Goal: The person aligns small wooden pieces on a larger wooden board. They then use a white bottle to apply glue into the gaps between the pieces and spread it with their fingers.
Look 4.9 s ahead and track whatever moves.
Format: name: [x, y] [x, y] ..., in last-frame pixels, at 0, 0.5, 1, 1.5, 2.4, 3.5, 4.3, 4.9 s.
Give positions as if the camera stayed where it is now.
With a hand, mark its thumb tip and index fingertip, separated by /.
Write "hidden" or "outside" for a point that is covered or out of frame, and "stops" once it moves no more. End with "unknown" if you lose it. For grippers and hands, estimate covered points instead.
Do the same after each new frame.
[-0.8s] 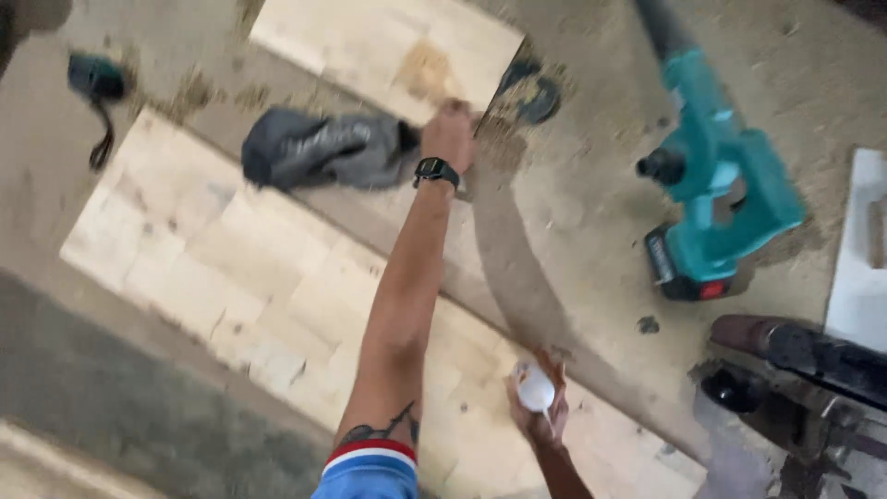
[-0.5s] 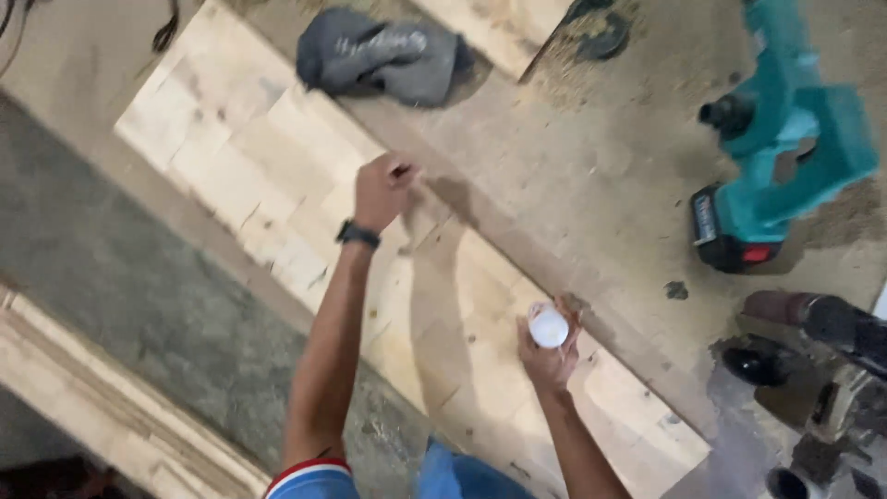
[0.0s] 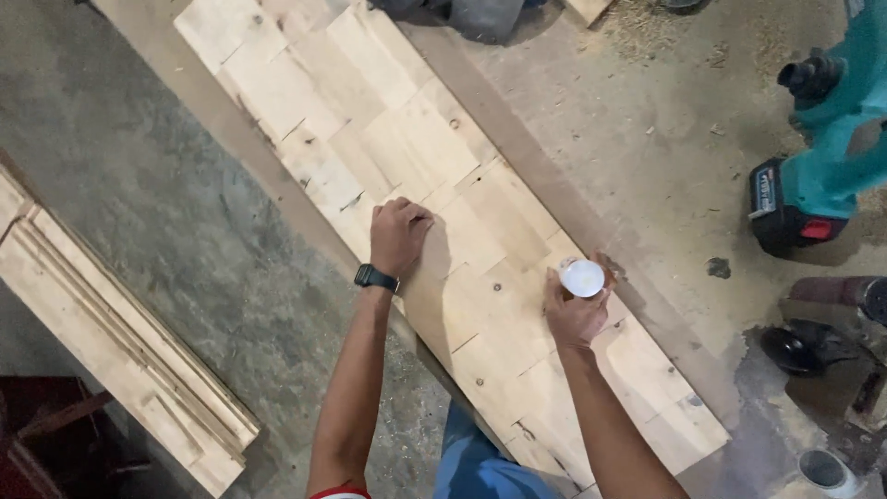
left hand: [431, 218]/[429, 219] [427, 212]/[426, 209] [426, 219]/[422, 210] [435, 216]/[426, 210] [426, 213]/[423, 208] [418, 210]/[421, 202] [480, 178]/[479, 182] [490, 218]/[449, 177]

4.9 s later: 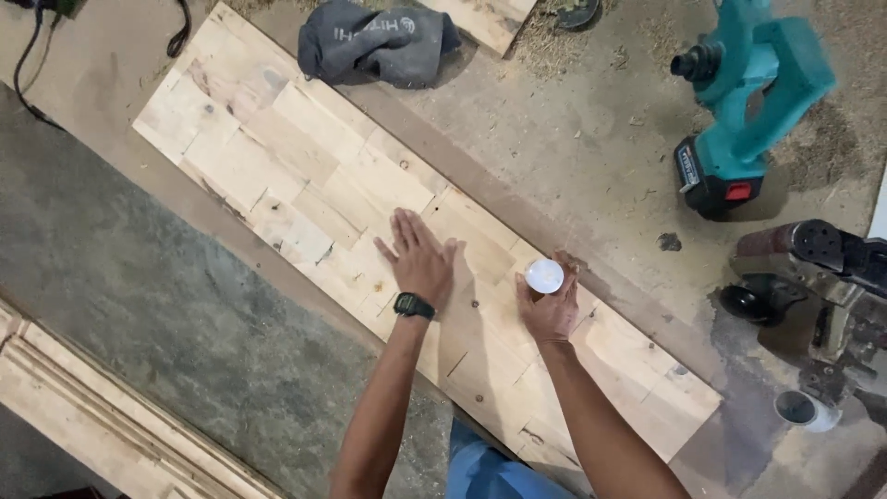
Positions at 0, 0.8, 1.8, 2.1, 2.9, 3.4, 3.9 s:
white plastic glue bottle: [545, 276] [544, 298] [548, 276] stops
left hand: [455, 242]/[410, 213] outside [440, 210]/[434, 208] [437, 207]/[432, 203] [435, 217]/[436, 200] [439, 226]/[441, 195] [438, 230]/[434, 204]
right hand: [513, 275]/[560, 262] [526, 291]/[578, 270] [518, 274]/[562, 261] stops

